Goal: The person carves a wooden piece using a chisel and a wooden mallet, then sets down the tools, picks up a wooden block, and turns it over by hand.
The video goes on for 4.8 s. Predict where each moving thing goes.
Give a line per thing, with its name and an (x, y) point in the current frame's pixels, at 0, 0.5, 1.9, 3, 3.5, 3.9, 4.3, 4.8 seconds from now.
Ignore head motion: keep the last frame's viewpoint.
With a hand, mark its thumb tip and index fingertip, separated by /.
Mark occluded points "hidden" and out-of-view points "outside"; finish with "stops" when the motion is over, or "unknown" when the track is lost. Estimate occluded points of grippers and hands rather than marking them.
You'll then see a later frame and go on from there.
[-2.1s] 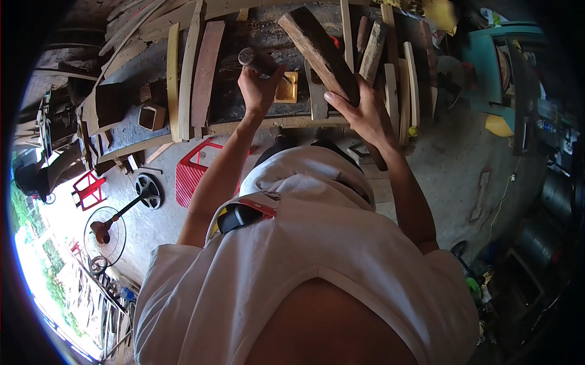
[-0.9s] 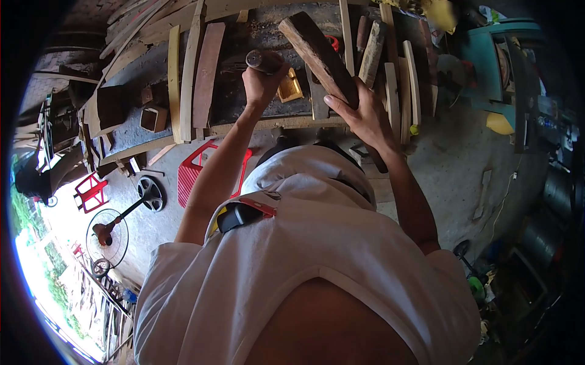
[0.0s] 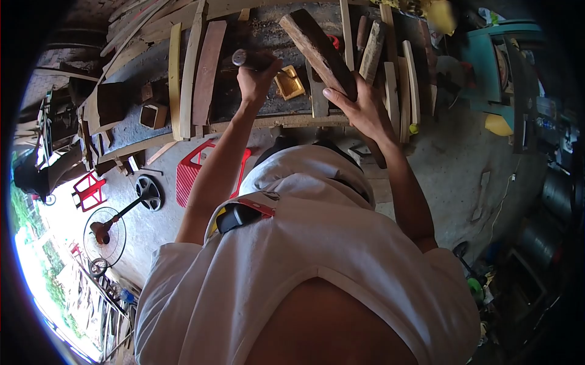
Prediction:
dark-handled chisel: (257, 62) (282, 66) (249, 62) (275, 73) (253, 58) (260, 58) (258, 60) (263, 60)
club-shaped wooden mallet: (335, 78) (311, 68) (332, 72) (316, 72) (339, 74) (339, 80) (333, 77) (328, 69)
left hand: (279, 62)/(275, 61) (299, 68)/(291, 59) (272, 62)/(268, 60) (296, 76)/(286, 65) (275, 60)/(269, 57) (282, 60)/(273, 55) (278, 58)/(266, 55) (280, 57)/(266, 56)
right hand: (326, 92)/(341, 80) (305, 88)/(327, 69) (319, 87)/(332, 72) (308, 93)/(332, 76) (329, 87)/(343, 74) (332, 93)/(344, 80) (322, 92)/(338, 77) (317, 84)/(333, 70)

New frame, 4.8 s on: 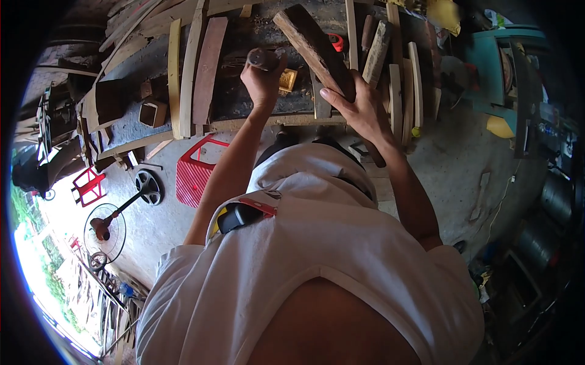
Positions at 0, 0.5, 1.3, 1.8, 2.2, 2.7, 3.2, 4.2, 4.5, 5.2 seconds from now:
dark-handled chisel: (265, 61) (276, 63) (251, 64) (267, 74) (267, 65) (249, 70) (233, 75) (264, 64) (235, 79) (289, 64)
club-shaped wooden mallet: (333, 75) (306, 59) (342, 82) (342, 86) (343, 80) (301, 71) (339, 83) (309, 67) (332, 80) (331, 70)
left hand: (283, 58)/(268, 56) (287, 64)/(281, 56) (272, 62)/(267, 59) (289, 69)/(285, 64) (288, 62)/(281, 59) (284, 66)/(281, 62) (249, 65)/(244, 65) (282, 62)/(271, 58) (252, 68)/(249, 67) (300, 70)/(295, 59)
right hand: (321, 91)/(338, 75) (293, 80)/(317, 52) (329, 92)/(340, 83) (332, 97)/(345, 82) (331, 93)/(343, 78) (290, 90)/(309, 61) (324, 91)/(328, 84) (299, 83)/(317, 60) (321, 91)/(330, 81) (309, 89)/(332, 64)

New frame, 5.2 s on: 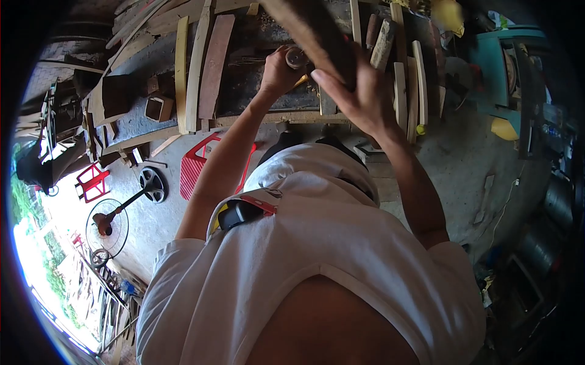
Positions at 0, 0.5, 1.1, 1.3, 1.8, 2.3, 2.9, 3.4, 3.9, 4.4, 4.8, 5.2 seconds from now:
dark-handled chisel: (295, 59) (242, 70) (272, 65) (295, 64) (282, 64) (270, 68) (294, 65) (262, 65) (262, 62) (262, 60) (280, 64) (279, 63)
club-shaped wooden mallet: (336, 59) (320, 80) (343, 70) (336, 59) (327, 65) (349, 71) (323, 68) (351, 78) (319, 73) (356, 77) (348, 73) (318, 71)
small hollowed yellow wooden box: (301, 80) (287, 80) (292, 80) (294, 80) (297, 81) (295, 78) (294, 80) (293, 81) (294, 81) (295, 80) (302, 83) (297, 89)
left hand: (306, 65)/(301, 54) (269, 65)/(265, 62) (295, 67)/(290, 63) (309, 69)/(304, 59) (299, 69)/(294, 59) (295, 68)/(291, 62) (311, 67)/(302, 57) (287, 66)/(283, 62) (308, 68)/(298, 59) (289, 65)/(286, 61) (304, 66)/(299, 64) (309, 67)/(302, 55)
right hand: (315, 76)/(337, 55) (313, 97)/(329, 78) (330, 87)/(347, 75) (317, 76)/(337, 48) (317, 80)/(335, 63) (339, 81)/(350, 71) (315, 84)/(336, 68) (342, 85)/(350, 74) (316, 87)/(335, 65) (346, 90)/(358, 76) (338, 88)/(352, 77) (313, 91)/(336, 72)

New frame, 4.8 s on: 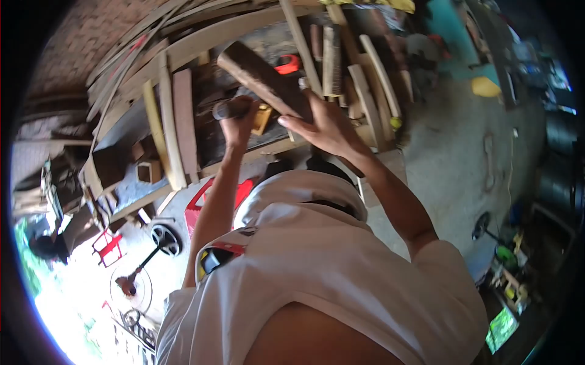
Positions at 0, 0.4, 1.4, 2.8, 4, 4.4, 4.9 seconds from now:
dark-handled chisel: (235, 109) (233, 108) (230, 106) (237, 104) (223, 107) (245, 103) (246, 108)
club-shaped wooden mallet: (291, 100) (259, 111) (295, 99) (297, 104) (294, 100) (275, 92) (272, 109)
left hand: (257, 103)/(252, 102) (260, 104)/(251, 95) (252, 101)/(248, 100) (259, 103)/(256, 100) (243, 104)/(241, 101) (264, 102)/(258, 95) (270, 107)/(261, 98)
right hand: (283, 120)/(297, 102) (260, 132)/(277, 105) (285, 118)/(302, 97) (288, 123)/(304, 103) (285, 117)/(300, 97) (258, 117)/(274, 83) (268, 129)/(283, 102)

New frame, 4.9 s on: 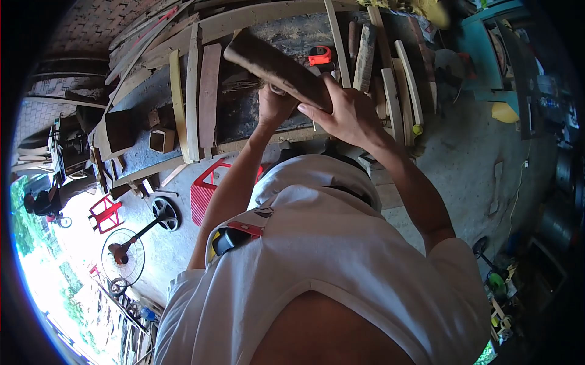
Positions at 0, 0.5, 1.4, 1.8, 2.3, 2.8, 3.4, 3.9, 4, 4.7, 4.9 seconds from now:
dark-handled chisel: (278, 89) (242, 93) (256, 84) (249, 89) (270, 94) (258, 94) (314, 113) (351, 109) (352, 107) (341, 83) (333, 94)
club-shaped wooden mallet: (309, 91) (337, 88) (325, 86) (335, 89) (310, 99) (360, 99) (375, 84) (378, 81) stops
left hand: (302, 91)/(294, 81) (260, 88)/(257, 84) (281, 87)/(280, 80) (274, 85)/(272, 82) (294, 91)/(288, 84) (282, 91)/(278, 85) (326, 107)/(327, 95) (353, 105)/(366, 99) (352, 105)/(366, 98) (347, 94)/(360, 84) (344, 90)/(350, 82)
right hand: (303, 110)/(321, 86) (325, 100)/(336, 87) (316, 103)/(332, 87) (325, 105)/(339, 89) (305, 118)/(318, 88) (352, 101)/(359, 94) (367, 86)/(380, 77) (373, 92)/(388, 74) (373, 97)/(379, 85) (368, 117)/(383, 104) (371, 154)/(376, 145)

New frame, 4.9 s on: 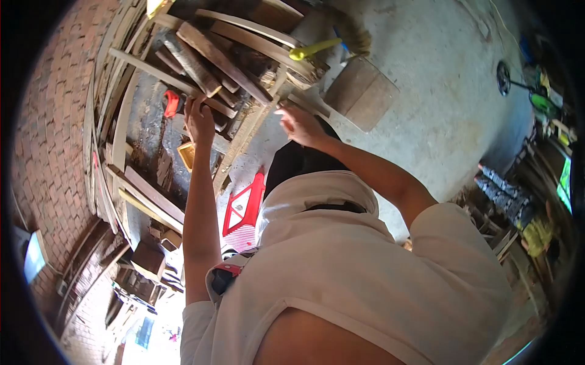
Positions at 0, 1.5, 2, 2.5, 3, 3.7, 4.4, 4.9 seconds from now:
dark-handled chisel: (207, 114) hidden (197, 104) stops
long pale wooden block: (306, 105) (308, 113) (329, 145) (287, 133) (208, 88) (207, 91) (188, 79) (192, 88)
left hand: (203, 107)/(201, 94) (314, 166)/(310, 156) (349, 164)/(340, 154) (314, 146)/(316, 141) (248, 117)/(244, 112) (247, 101)/(248, 102) (222, 92)/(220, 92) (212, 112)/(188, 116)
right hand: (281, 122)/(277, 112) (318, 124)/(318, 121) (359, 166)/(358, 154) (334, 161)/(337, 146) (266, 132)/(260, 114) (250, 116)/(256, 110) (231, 103)/(236, 103) (221, 103)/(229, 101)

